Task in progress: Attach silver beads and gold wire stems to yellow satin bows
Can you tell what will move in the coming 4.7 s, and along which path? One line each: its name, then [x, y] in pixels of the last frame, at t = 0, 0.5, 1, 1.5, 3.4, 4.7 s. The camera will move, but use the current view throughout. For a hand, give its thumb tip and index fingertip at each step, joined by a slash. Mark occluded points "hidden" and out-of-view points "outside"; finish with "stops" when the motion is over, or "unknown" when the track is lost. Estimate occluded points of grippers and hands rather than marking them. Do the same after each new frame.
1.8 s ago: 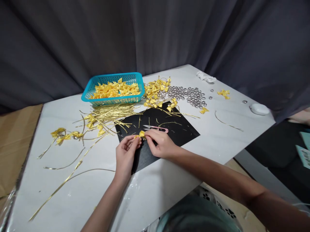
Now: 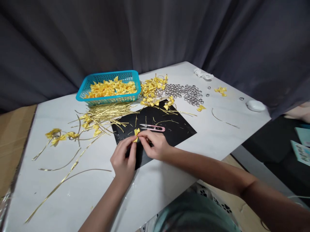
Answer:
yellow satin bow with silver bead and gold wire: [137, 134] [139, 140] [134, 135] [144, 140] [144, 137] [143, 139]
left hand: [134, 143]/[138, 137] [136, 145]/[142, 138] [131, 142]/[135, 137] [142, 146]/[149, 142] [141, 142]/[143, 140] [141, 139]/[137, 139]
right hand: [141, 138]/[137, 139] [137, 136]/[137, 137] [128, 132]/[128, 133] [130, 119]/[130, 123] unknown

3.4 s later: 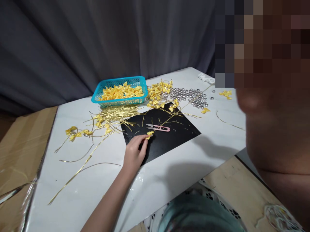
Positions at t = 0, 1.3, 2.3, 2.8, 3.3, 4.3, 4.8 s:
yellow satin bow with silver bead and gold wire: [150, 135] [149, 137] [147, 139] [149, 139] [148, 134] [142, 134] [147, 138]
left hand: [148, 139]/[150, 138] [148, 137]/[145, 136] [149, 138]/[147, 138] [151, 139]/[149, 138] [146, 135]/[144, 135] [140, 133]/[138, 134] [146, 137]/[144, 138]

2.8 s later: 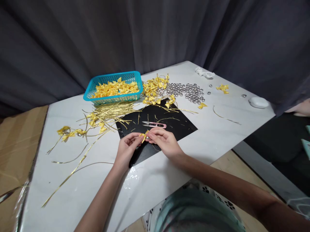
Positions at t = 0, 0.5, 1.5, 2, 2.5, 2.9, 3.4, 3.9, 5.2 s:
yellow satin bow with silver bead and gold wire: [144, 137] [143, 131] [137, 132] [143, 136] [148, 140] [142, 134] stops
left hand: [146, 136]/[144, 136] [141, 133]/[140, 133] [135, 130]/[133, 131] [141, 134]/[139, 136] [146, 139]/[145, 140] [140, 135]/[138, 136] stops
right hand: [148, 135]/[148, 136] [153, 129]/[152, 132] [243, 65]/[237, 70] [144, 139]/[142, 137] [148, 126]/[151, 130] [141, 139]/[145, 141] [140, 135]/[142, 139] [139, 136]/[142, 142] [144, 133]/[148, 137]

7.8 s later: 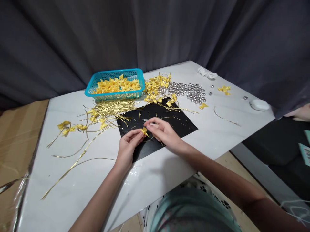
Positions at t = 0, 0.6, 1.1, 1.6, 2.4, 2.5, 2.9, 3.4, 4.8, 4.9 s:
yellow satin bow with silver bead and gold wire: [144, 132] [143, 134] [141, 136] [145, 136] [146, 134] [146, 134] [139, 131] [144, 135] [136, 133] [135, 134]
left hand: [145, 132]/[143, 130] [143, 133]/[139, 128] [139, 136]/[136, 136] [149, 137]/[145, 131] [147, 133]/[145, 132] [146, 132]/[145, 132] [138, 131]/[139, 131] [141, 135]/[144, 135] [124, 122]/[128, 118] [125, 123]/[130, 122]
right hand: [146, 125]/[146, 126] [180, 116]/[177, 107] [148, 138]/[146, 133] [151, 129]/[157, 133] [149, 139]/[153, 144] [150, 142]/[156, 148] [165, 126]/[169, 133] [156, 105]/[159, 107] [132, 123]/[131, 126] [133, 127]/[131, 130]

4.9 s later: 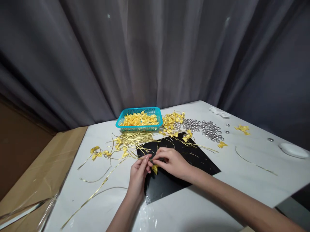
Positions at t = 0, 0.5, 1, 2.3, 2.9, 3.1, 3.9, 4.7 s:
left hand: [149, 156]/[151, 155] [150, 156]/[155, 153] [140, 157]/[143, 146] [143, 156]/[149, 151] [157, 169]/[150, 183] [157, 175]/[148, 186] [160, 179]/[152, 193] [161, 172]/[161, 181]
right hand: [154, 160]/[152, 162] [170, 168]/[165, 166] [166, 166]/[163, 169] [169, 154]/[167, 155] [165, 165]/[160, 162] [165, 171]/[159, 169] [164, 181]/[163, 181] [164, 171]/[162, 172]

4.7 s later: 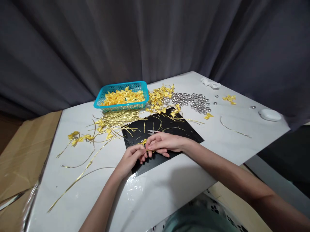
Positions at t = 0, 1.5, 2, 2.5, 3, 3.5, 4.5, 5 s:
yellow satin bow with silver bead and gold wire: [144, 143] [144, 144] [144, 143] [144, 147] [146, 150] [147, 150] [147, 152] [145, 149]
left hand: [146, 149]/[146, 157] [142, 144]/[142, 145] [142, 143]/[143, 143] [145, 145]/[145, 145] [146, 148]/[145, 149] [148, 149]/[145, 150] [149, 150]/[142, 149] [146, 149]/[134, 151]
right hand: [148, 149]/[147, 149] [149, 148]/[150, 150] [147, 152]/[149, 154] [146, 144]/[147, 146] [148, 145]/[148, 148] [150, 147]/[151, 149] [151, 148]/[150, 150] [144, 147]/[146, 143]

